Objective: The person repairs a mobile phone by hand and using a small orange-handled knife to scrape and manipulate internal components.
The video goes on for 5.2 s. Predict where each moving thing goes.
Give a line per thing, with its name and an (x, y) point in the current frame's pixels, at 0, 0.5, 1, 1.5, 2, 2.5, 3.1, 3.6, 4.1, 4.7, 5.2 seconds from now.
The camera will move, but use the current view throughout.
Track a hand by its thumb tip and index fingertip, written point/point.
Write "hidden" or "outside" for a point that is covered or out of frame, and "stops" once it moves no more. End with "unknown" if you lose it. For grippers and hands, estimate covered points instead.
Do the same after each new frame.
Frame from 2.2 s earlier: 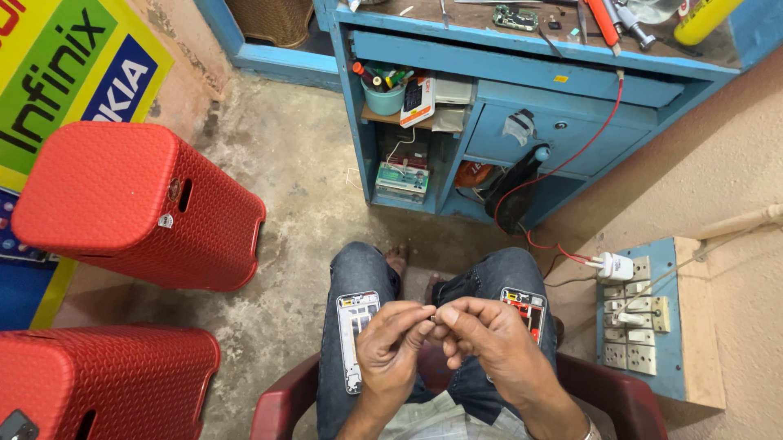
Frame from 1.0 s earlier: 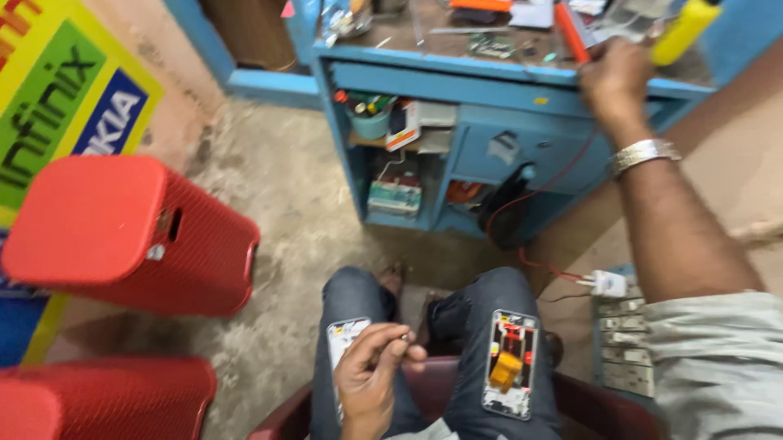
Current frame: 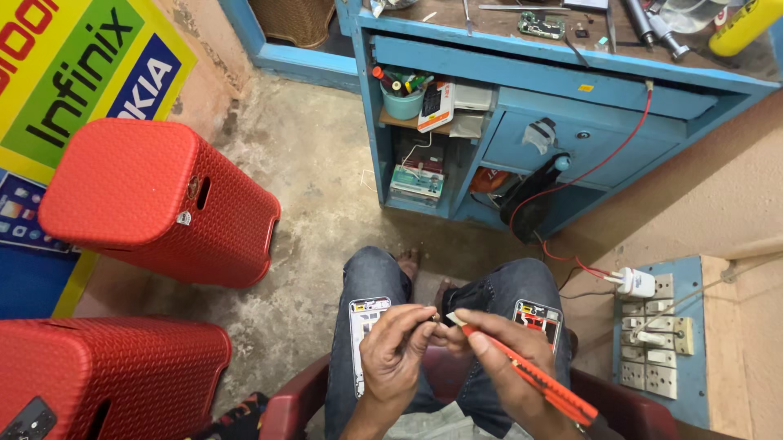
orange utility knife: (526, 370) (517, 376) (511, 338) (508, 341) (520, 315) (489, 302) (483, 300) (482, 301) (480, 302) stops
tiny phone component: (437, 318) (438, 322) (435, 329) (433, 329) (436, 328) (440, 328) (442, 331) (441, 333) stops
left hand: (430, 326)/(431, 310) (433, 329)/(431, 314) (432, 331)/(433, 320) (429, 334)/(432, 323) (430, 333)/(432, 322) (434, 334)/(436, 321) (436, 337)/(439, 324) (436, 340)/(440, 329) (438, 342)/(437, 328) stops
right hand: (479, 344)/(463, 319) (463, 345)/(459, 324) (476, 325)/(455, 320) (473, 331)/(453, 319) (473, 321)/(450, 323) (450, 329)/(445, 335) (453, 328)/(451, 335) (453, 329)/(451, 338) (455, 335)/(451, 341) stops

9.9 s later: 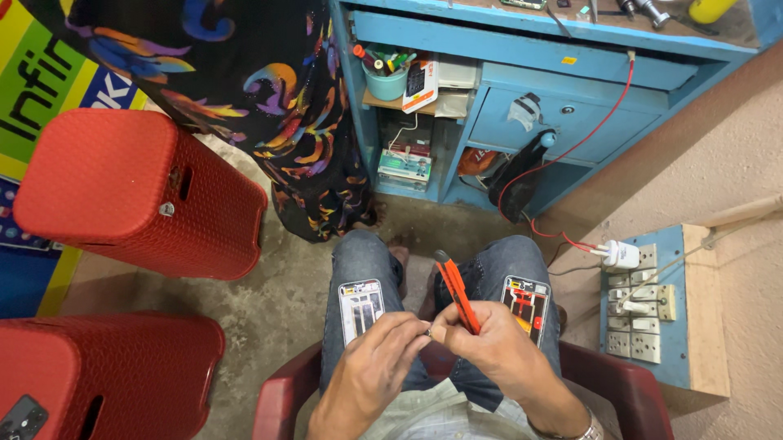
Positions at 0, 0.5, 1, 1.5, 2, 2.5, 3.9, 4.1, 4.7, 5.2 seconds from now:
orange utility knife: (459, 296) (464, 302) (465, 310) (468, 313) (470, 323) (470, 320) (500, 346) (495, 342) (493, 334) (496, 333)
left hand: (424, 342)/(421, 323) (423, 346)/(419, 330) (422, 345)/(418, 332) (418, 344)/(418, 330) (418, 346)/(415, 330) (416, 359)/(423, 337) (422, 345)/(435, 340) (421, 344)/(437, 340) (425, 345)/(430, 336) (432, 347)/(428, 336)
right hand: (437, 331)/(434, 341) (442, 336)/(437, 345) (435, 352)/(433, 350) (437, 349)/(430, 341) (438, 352)/(431, 344) (439, 351)/(436, 348) (450, 356)/(445, 341) stops

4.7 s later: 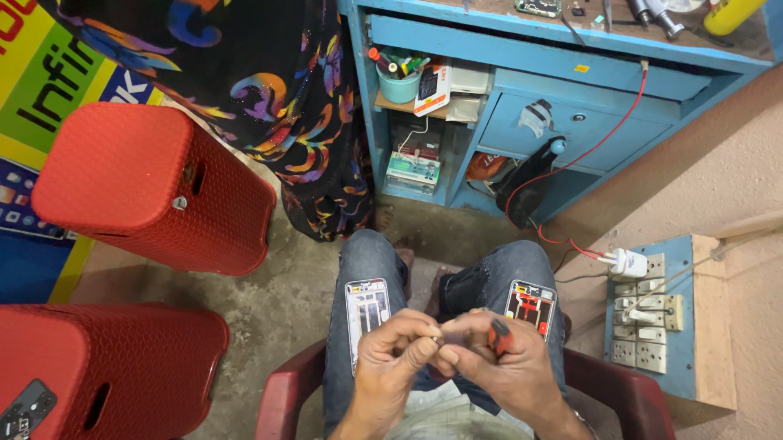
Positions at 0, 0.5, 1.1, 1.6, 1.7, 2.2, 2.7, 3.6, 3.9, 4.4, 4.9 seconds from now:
orange utility knife: (498, 337) (501, 337) (490, 353) (498, 329) (500, 328) (493, 324) (504, 306) (500, 302) (491, 298) (508, 319) (504, 334)
tiny phone component: (438, 340) (440, 345) (434, 340) (434, 336) (433, 331) (440, 325) (445, 326) (450, 329) stops
left hand: (430, 346)/(435, 337) (437, 348)/(433, 337) (427, 345)/(432, 338) (421, 337)/(434, 339) (419, 334)/(434, 337) (424, 328)/(443, 332) (439, 336)/(436, 323) (446, 338)/(443, 323) (444, 341)/(441, 324) stops
right hand: (449, 355)/(447, 335) (449, 356)/(448, 343) (443, 357)/(442, 340) (453, 350)/(443, 338) (454, 345)/(441, 336) (454, 333)/(446, 321) (463, 329)/(448, 322) (464, 329)/(447, 325) (462, 329)/(444, 331) (456, 339)/(455, 330) (452, 341)/(452, 333)

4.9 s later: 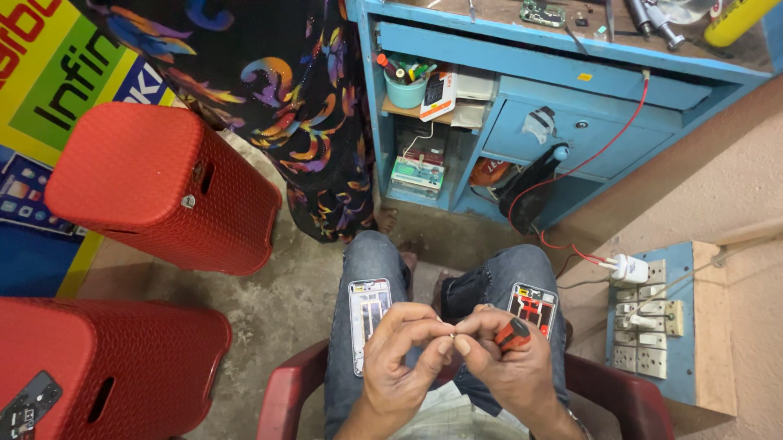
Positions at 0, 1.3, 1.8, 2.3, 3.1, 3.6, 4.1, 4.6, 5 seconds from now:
orange utility knife: (510, 336) (496, 316) (503, 308) (491, 295) (475, 295) (478, 298) (481, 301) (526, 297) (527, 323)
tiny phone component: (453, 335) (442, 337) (446, 333) (444, 326) (441, 330) (440, 324) (440, 326) (426, 321) (434, 327)
left hand: (447, 342)/(445, 330) (435, 343)/(435, 331) (442, 341)/(440, 329) (438, 333)/(437, 319) (439, 341)/(434, 321) (432, 336)/(435, 317) (436, 336)/(434, 321) (420, 330)/(427, 319) (428, 336)/(433, 321)
right hand: (458, 342)/(458, 334) (451, 347)/(446, 334) (457, 339)/(451, 328) (455, 323)/(442, 320) (453, 324)/(442, 330) (453, 327)/(438, 324) (452, 330)/(439, 328) (516, 294)/(471, 308) (469, 334)/(460, 319)

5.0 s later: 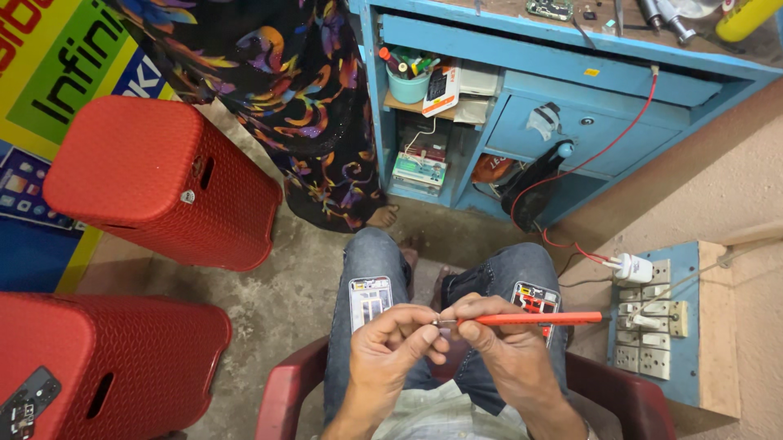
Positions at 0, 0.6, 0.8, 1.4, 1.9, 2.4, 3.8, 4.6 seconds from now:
orange utility knife: (529, 319) (532, 324) (531, 323) (521, 309) (523, 318) (523, 318) (519, 294) (459, 298)
right hand: (470, 331)/(461, 315) (470, 333)/(463, 319) (470, 335)/(463, 320) (473, 322)/(459, 311) (472, 328)/(463, 313) (468, 326)/(459, 311) (476, 313)/(456, 307) (448, 322)/(445, 326)

